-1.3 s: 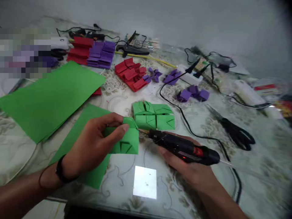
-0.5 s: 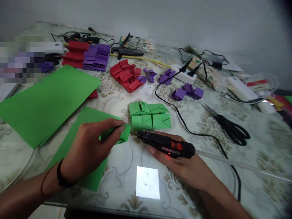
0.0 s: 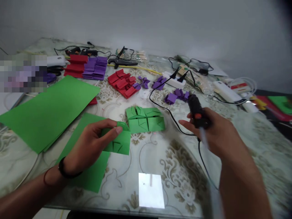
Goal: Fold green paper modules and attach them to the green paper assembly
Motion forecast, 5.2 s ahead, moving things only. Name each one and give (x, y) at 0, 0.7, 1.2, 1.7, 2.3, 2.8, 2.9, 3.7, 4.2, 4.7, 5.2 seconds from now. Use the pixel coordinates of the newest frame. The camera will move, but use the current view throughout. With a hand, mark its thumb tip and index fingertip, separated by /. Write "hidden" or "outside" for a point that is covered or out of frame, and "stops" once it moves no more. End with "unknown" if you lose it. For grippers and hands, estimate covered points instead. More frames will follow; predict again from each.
small folded green paper module: (119, 140) (125, 146) (130, 151) (123, 139) (124, 143) (129, 151) (129, 151) (129, 151) (129, 151) (127, 152) (135, 167)
black hot glue gun: (197, 113) (187, 121) stops
left hand: (121, 129)/(119, 133) (127, 135)/(126, 143) (131, 140)/(133, 145) (126, 130)/(124, 135) (123, 128)/(133, 132) (136, 145)/(140, 141) (135, 144)/(139, 140) (134, 147)/(133, 153) (134, 151)/(132, 155) (134, 152)/(129, 158) (140, 170)/(146, 145)
right hand: (179, 121)/(189, 120) (137, 145)/(136, 149) (137, 146)/(145, 158) (146, 158)/(153, 168) (143, 140)/(147, 154) (131, 149)/(138, 152) (132, 148)/(138, 152) (133, 148)/(136, 154) (137, 147)/(138, 157) (134, 149)/(137, 158) (145, 144)/(142, 146)

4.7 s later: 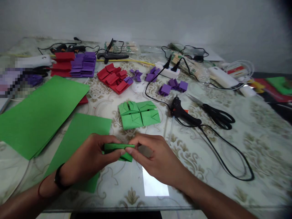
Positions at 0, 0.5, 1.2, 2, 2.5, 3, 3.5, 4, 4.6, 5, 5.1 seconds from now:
small folded green paper module: (120, 150) (125, 166) (124, 163) (121, 153) (119, 148) (120, 148) (118, 151) (119, 151) (119, 150) stops
green paper assembly: (139, 114) (139, 114) (139, 114) (134, 107) (131, 105) stops
left hand: (127, 150)/(123, 156) (130, 168)/(137, 142) (126, 164)/(133, 136) (124, 151)/(130, 138) (122, 145)/(126, 134) (126, 146)/(127, 147) (123, 145)/(121, 153) (123, 145)/(120, 156) (125, 144)/(119, 156) (124, 147)/(119, 157) (124, 148)/(118, 159)
right hand: (126, 147)/(130, 156) (135, 140)/(133, 143) (139, 139)/(150, 158) (147, 119)/(145, 111) (148, 117)/(143, 114) (125, 144)/(132, 152) (132, 142)/(135, 153) (132, 144)/(135, 155) (132, 146)/(132, 152) (136, 149)/(136, 157) (138, 150)/(139, 158)

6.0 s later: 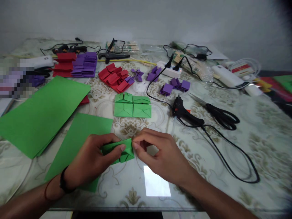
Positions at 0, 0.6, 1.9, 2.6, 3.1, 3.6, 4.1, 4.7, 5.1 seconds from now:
small folded green paper module: (121, 150) (123, 159) (122, 166) (123, 162) (122, 161) (124, 152) (128, 149) (127, 148) (125, 154)
left hand: (125, 145)/(119, 156) (127, 151)/(120, 163) (129, 153)/(116, 168) (127, 150)/(119, 164) (126, 149)/(118, 163) (128, 147)/(126, 153) (124, 147)/(125, 149) (120, 152)/(125, 161) (126, 152)/(125, 156)
right hand: (135, 143)/(137, 153) (135, 150)/(136, 157) (135, 156)/(134, 162) (138, 156)/(138, 163) (140, 149)/(145, 158) (135, 149)/(137, 157) (135, 142)/(133, 147) (138, 155)/(136, 161) (137, 153)/(136, 157)

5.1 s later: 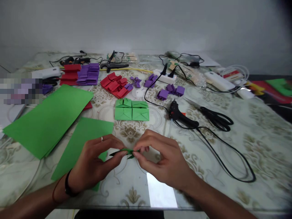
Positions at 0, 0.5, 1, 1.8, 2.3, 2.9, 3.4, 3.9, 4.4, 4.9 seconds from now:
small folded green paper module: (125, 152) (128, 155) (121, 153) (122, 147) (121, 143) (117, 137) (115, 135) (112, 133) stops
black hot glue gun: (179, 115) (179, 115) (179, 115) (179, 115) (179, 115) (177, 114) (216, 99) (159, 143) stops
left hand: (126, 150)/(125, 154) (127, 150)/(126, 154) (124, 143)/(122, 142) (125, 143)/(112, 156) (121, 144)/(108, 153) (120, 140)/(117, 141) (119, 141)/(116, 138) (118, 139)/(114, 133) stops
right hand: (135, 150)/(135, 154) (135, 148)/(136, 154) (129, 154)/(129, 155) (130, 150)/(130, 150) (129, 149)/(132, 154) (181, 119)/(179, 115) (195, 108)/(194, 109) (143, 148)/(150, 152) (141, 146)/(148, 151) (140, 147)/(150, 152)

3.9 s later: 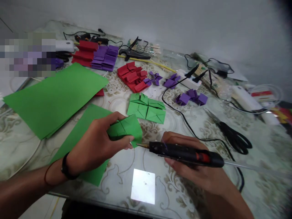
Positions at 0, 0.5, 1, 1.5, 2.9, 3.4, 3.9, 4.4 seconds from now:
black hot glue gun: (185, 155) (182, 154) (180, 154) (179, 155) (187, 150) (188, 149) (187, 149) (182, 150)
left hand: (132, 137)/(128, 129) (130, 133)/(125, 127) (132, 135)/(127, 128) (132, 135)/(127, 129) (132, 136)/(127, 133) (131, 140)/(126, 134) (130, 138)/(129, 130) (132, 140)/(123, 139)
right hand: (162, 154)/(170, 161) (158, 151)/(166, 159) (156, 152)/(168, 161) (158, 151)/(171, 161) (163, 146)/(176, 157) (165, 145)/(177, 156) (164, 144)/(179, 156) (162, 145)/(170, 155)

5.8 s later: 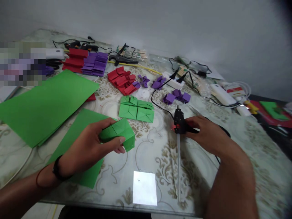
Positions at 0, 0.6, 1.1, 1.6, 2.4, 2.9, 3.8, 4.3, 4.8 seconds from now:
small folded green paper module: (119, 133) (128, 142) (130, 144) (129, 144) (127, 148) (125, 146) (127, 156) (126, 156) (125, 157)
left hand: (124, 137)/(122, 140) (130, 143)/(130, 152) (130, 141)/(133, 157) (133, 151)/(127, 158) (129, 148)/(112, 155) (129, 149)/(122, 158) (131, 159)/(122, 169) (131, 155)/(121, 165) (129, 155)/(113, 160)
right hand: (181, 129)/(181, 126) (132, 151)/(136, 147) (130, 152)/(137, 156) (130, 151)/(137, 157) (129, 150)/(138, 156) (130, 148)/(136, 154) (133, 146)/(137, 153) (139, 151)/(139, 157) (139, 154)/(140, 160)

